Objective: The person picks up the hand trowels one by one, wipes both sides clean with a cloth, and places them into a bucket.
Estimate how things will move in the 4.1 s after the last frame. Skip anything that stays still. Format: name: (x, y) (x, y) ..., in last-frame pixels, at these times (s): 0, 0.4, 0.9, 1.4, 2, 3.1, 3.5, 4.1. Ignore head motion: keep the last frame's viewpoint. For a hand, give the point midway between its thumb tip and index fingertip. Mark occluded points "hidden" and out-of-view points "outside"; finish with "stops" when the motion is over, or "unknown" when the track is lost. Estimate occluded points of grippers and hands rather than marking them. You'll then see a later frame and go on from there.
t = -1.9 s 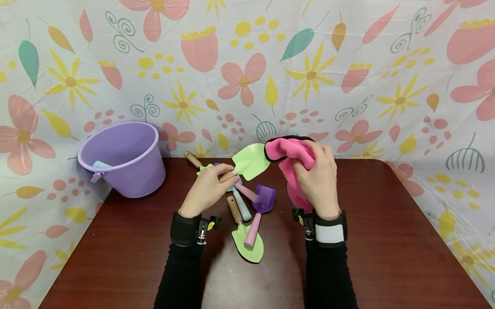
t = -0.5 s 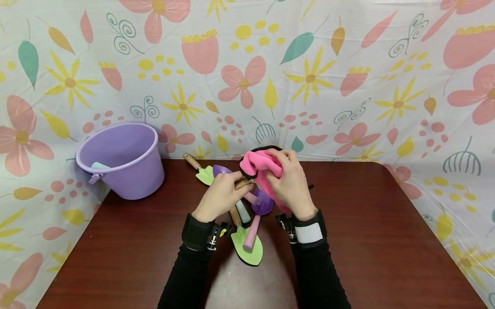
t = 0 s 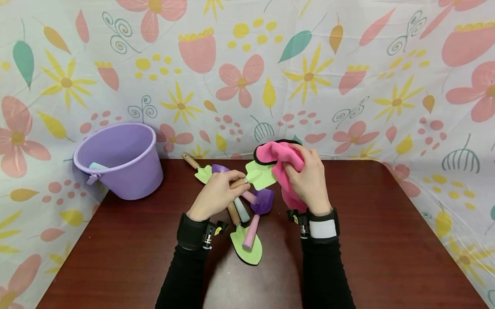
green trowel with wooden handle: (253, 178) (252, 175) (244, 168) (244, 166) (249, 167) (266, 175) (262, 176) (255, 175)
pink cloth with black trim: (285, 167) (293, 165) (290, 165) (270, 172) (296, 163) (276, 168) (286, 166) (300, 163)
left hand: (256, 186) (255, 182) (249, 174) (250, 174) (252, 175) (265, 182) (261, 184) (256, 183)
right hand: (295, 154) (307, 150) (301, 153) (280, 165) (313, 145) (304, 147) (315, 143) (331, 143)

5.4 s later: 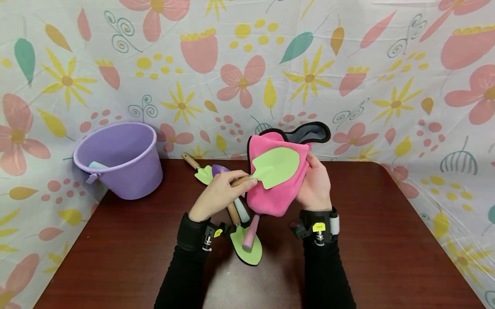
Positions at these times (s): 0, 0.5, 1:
pink cloth with black trim: (280, 169) (295, 164) (279, 169)
right hand: (309, 147) (324, 146) (311, 146)

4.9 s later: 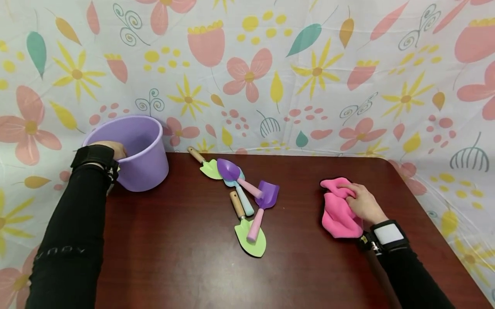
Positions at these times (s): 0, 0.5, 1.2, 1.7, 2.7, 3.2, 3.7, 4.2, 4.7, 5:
pink cloth with black trim: (341, 209) (343, 208) (343, 208) (343, 208) (334, 208) (335, 208) (334, 210) (316, 186) (279, 173) (275, 171)
pointed purple trowel with pink handle: (238, 179) (238, 179) (238, 179) (238, 179) (238, 179) (238, 179) (235, 172) (240, 165) (247, 162) (253, 166)
left hand: (129, 160) (137, 155) (140, 141) (171, 154) (245, 179) (248, 179) (244, 179) (245, 173) (251, 174) (258, 174)
right hand: (350, 192) (359, 182) (356, 180) (351, 185) (332, 193) (333, 194) (336, 196) (327, 169) (293, 152) (288, 152)

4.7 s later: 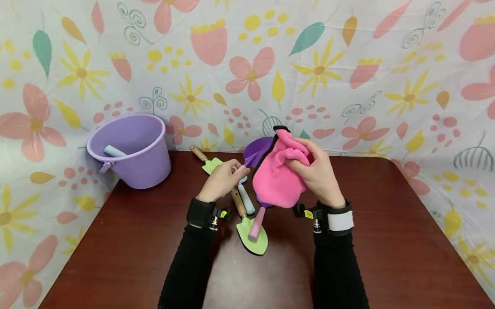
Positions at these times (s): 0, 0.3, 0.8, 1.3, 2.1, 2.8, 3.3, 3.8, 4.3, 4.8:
pink cloth with black trim: (281, 171) (277, 169) (272, 170) (286, 162) (314, 148) (266, 152) (275, 158) (302, 155) (306, 154) (269, 166)
pointed purple trowel with pink handle: (249, 160) (255, 164) (259, 169) (265, 169) (266, 162) (260, 168) (263, 165) (268, 167) (263, 159) (258, 150)
left hand: (253, 172) (260, 172) (263, 176) (268, 180) (266, 176) (266, 175) (267, 177) (270, 180) (264, 172) (260, 170)
right hand: (295, 150) (290, 151) (278, 154) (297, 149) (334, 139) (269, 159) (282, 152) (310, 143) (324, 142) (280, 157)

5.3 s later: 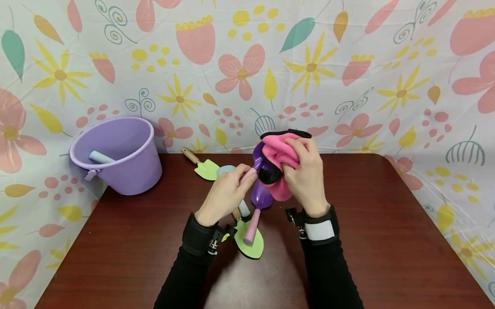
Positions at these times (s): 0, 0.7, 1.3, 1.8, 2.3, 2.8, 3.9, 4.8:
pink cloth with black trim: (280, 163) (303, 157) (280, 164) (290, 158) (302, 154) (284, 159) (296, 157) (278, 163)
pointed purple trowel with pink handle: (258, 163) (268, 159) (270, 166) (264, 167) (253, 163) (257, 158) (256, 162) (252, 153)
left hand: (262, 175) (267, 176) (268, 182) (260, 180) (250, 176) (256, 172) (253, 173) (253, 165)
right hand: (290, 148) (320, 140) (302, 140) (315, 141) (328, 136) (305, 140) (322, 134) (301, 138)

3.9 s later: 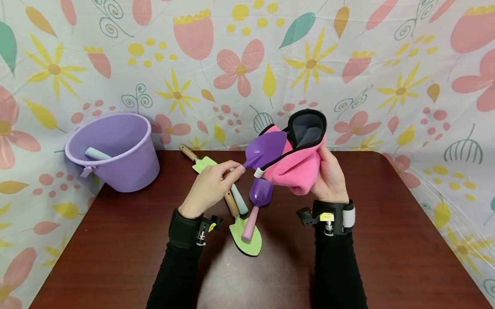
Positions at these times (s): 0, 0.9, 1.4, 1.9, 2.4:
pink cloth with black trim: (295, 154) (277, 161) (292, 156) (309, 151) (325, 153)
pointed purple trowel with pink handle: (254, 160) (250, 150) (262, 164) (258, 170) (235, 164)
left hand: (252, 171) (251, 163) (260, 175) (254, 177) (234, 170)
right hand: (322, 132) (300, 136) (317, 132) (339, 132) (353, 135)

